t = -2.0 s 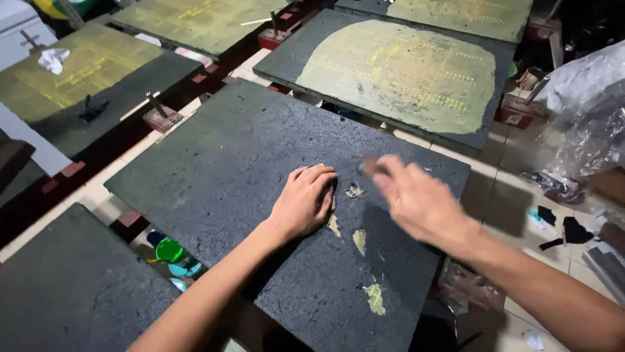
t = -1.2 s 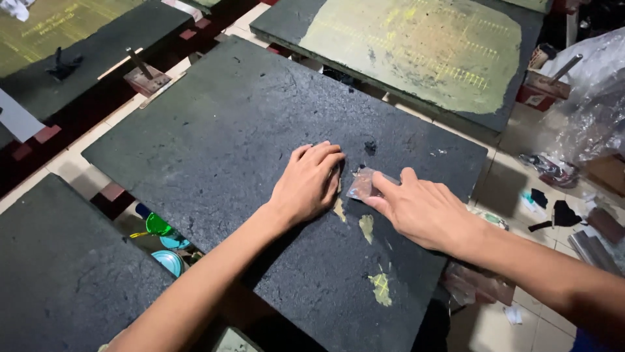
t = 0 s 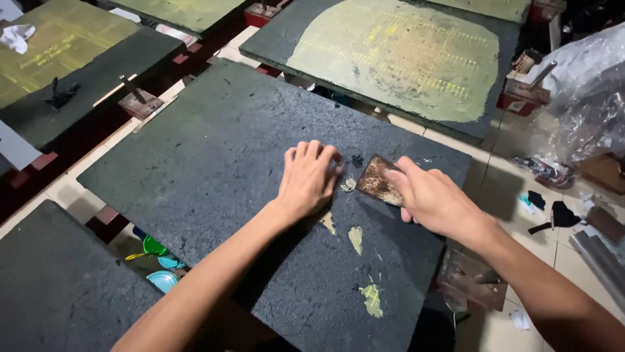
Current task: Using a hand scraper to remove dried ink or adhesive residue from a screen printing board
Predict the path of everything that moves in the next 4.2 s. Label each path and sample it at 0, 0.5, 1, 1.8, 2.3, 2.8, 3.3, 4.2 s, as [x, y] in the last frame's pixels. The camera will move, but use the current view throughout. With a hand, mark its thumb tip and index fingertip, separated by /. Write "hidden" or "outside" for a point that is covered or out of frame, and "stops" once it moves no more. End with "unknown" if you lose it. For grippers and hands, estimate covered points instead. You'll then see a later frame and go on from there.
metal hand scraper with pale handle: [380, 182] [374, 164] [371, 166] [368, 170] [369, 170] [369, 167] [369, 168] [370, 180]
left hand: [339, 172]/[335, 162] [329, 175]/[331, 166] stops
right hand: [391, 174]/[396, 190] [374, 172]/[385, 158] [370, 177]/[378, 152] [365, 178]/[369, 153] [369, 180]/[371, 153] [366, 178]/[372, 151] [366, 176]/[368, 152] [364, 190]/[352, 167]

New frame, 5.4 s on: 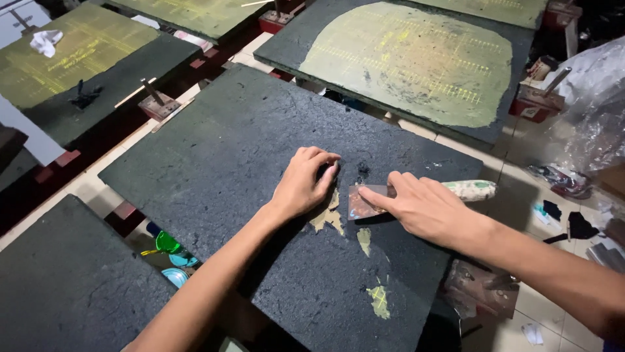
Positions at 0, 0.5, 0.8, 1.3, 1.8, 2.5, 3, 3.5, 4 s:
metal hand scraper with pale handle: [368, 202] [367, 192] [381, 196] [362, 203] [362, 203] [365, 200] [353, 180] [370, 206] [356, 201]
left hand: [333, 170]/[337, 161] [331, 170]/[340, 155] [325, 170]/[333, 147] [330, 170]/[329, 149] [331, 169]/[330, 149] [332, 170]/[331, 150] [332, 167]/[333, 149] [325, 159]/[333, 146] [325, 165]/[334, 150]
right hand: [392, 200]/[364, 192] [379, 200]/[357, 183] [387, 212]/[384, 183] [363, 217]/[363, 189] [360, 219]/[362, 189] [368, 215]/[370, 190] [357, 194]/[360, 172] [376, 213]/[376, 198] [358, 216]/[364, 187]

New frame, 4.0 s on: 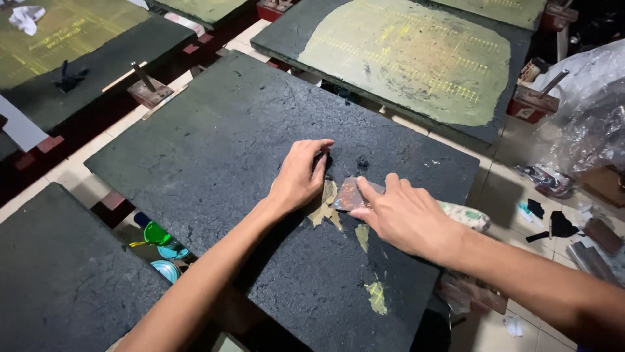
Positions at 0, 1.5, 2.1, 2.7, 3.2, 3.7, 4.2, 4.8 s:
metal hand scraper with pale handle: [353, 197] [359, 192] [391, 160] [359, 190] [375, 170] [409, 156] [382, 187] [362, 190]
left hand: [323, 159]/[332, 144] [330, 166]/[338, 147] [331, 164]/[339, 147] [333, 165]/[338, 147] [336, 165]/[341, 150] [354, 180]/[337, 171] [347, 173]/[338, 173] [344, 168]/[334, 169]
right hand: [355, 212]/[361, 182] [365, 208]/[367, 185] [386, 163]/[380, 158] [364, 204]/[364, 183] [372, 167]/[369, 160] [402, 167]/[406, 155] [391, 201]/[392, 184] [373, 204]/[369, 187]

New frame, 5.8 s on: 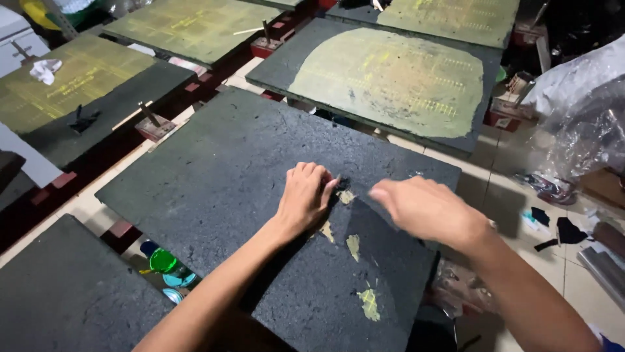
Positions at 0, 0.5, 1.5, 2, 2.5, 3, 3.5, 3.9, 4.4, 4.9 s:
metal hand scraper with pale handle: [369, 193] [382, 191] [348, 214] [347, 183] [378, 154] [372, 211] [367, 183] [339, 196] [378, 184] [365, 187]
left hand: [336, 184]/[327, 186] [344, 193]/[334, 189] [340, 181]/[331, 182] [332, 157]/[331, 179] [349, 193]/[346, 185] [350, 189]/[342, 181] [309, 181]/[312, 178] [309, 189]/[319, 173] [323, 217]/[343, 198] [330, 214]/[333, 209]
right hand: [373, 193]/[380, 209] [391, 184]/[395, 200] [364, 227]/[363, 211] [361, 199]/[353, 187] [395, 164]/[385, 169] [389, 223]/[389, 207] [376, 199]/[375, 169] [346, 205]/[341, 177] [394, 197]/[377, 189] [365, 186]/[373, 179]

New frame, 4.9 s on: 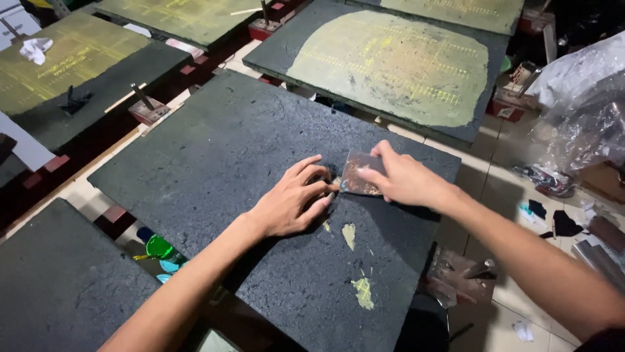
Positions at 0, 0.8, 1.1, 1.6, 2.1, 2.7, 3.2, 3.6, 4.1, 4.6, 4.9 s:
metal hand scraper with pale handle: [363, 174] [352, 170] [353, 174] [362, 166] [354, 175] [361, 169] [355, 174] [355, 174] [364, 163] [351, 175] [349, 175]
left hand: [327, 201]/[330, 196] [304, 176]/[302, 153] [306, 178]/[306, 154] [310, 201]/[333, 189] [313, 199]/[325, 191] [315, 200]/[331, 194] [316, 196]/[325, 192] [314, 194]/[323, 192] [313, 199]/[325, 193] [300, 180]/[307, 168] [303, 183]/[309, 167]
right hand: [363, 174]/[372, 167] [349, 169]/[352, 155] [345, 176]/[345, 161] [358, 172]/[356, 147] [348, 177]/[343, 157] [358, 176]/[347, 151] [351, 176]/[341, 157] [352, 176]/[340, 156] [357, 172]/[348, 141] [343, 184]/[341, 158] [343, 183]/[337, 157]

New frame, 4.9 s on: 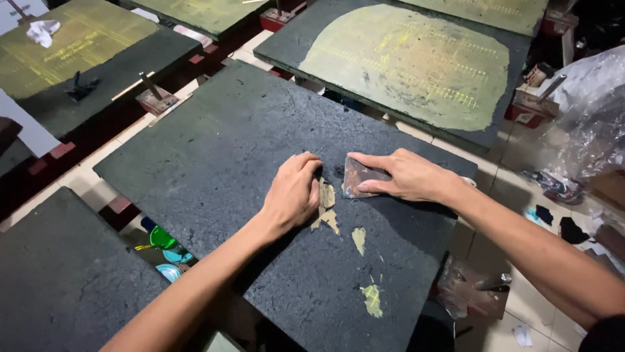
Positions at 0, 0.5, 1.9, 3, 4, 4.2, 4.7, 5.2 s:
metal hand scraper with pale handle: [363, 177] [366, 178] [364, 181] [367, 172] [374, 169] [368, 197] [363, 195] [372, 191]
left hand: [313, 182]/[320, 166] [323, 188]/[337, 170] [308, 179]/[324, 157] [329, 186]/[328, 196] [340, 196]/[351, 184] [326, 187]/[330, 175] [321, 174]/[323, 159] [321, 185]/[333, 169]
right hand: [357, 186]/[351, 157] [371, 188]/[355, 155] [360, 193]/[355, 159] [365, 188]/[367, 151] [388, 174]/[378, 163] [391, 201]/[365, 190] [379, 198]/[357, 187] [394, 193]/[370, 184]

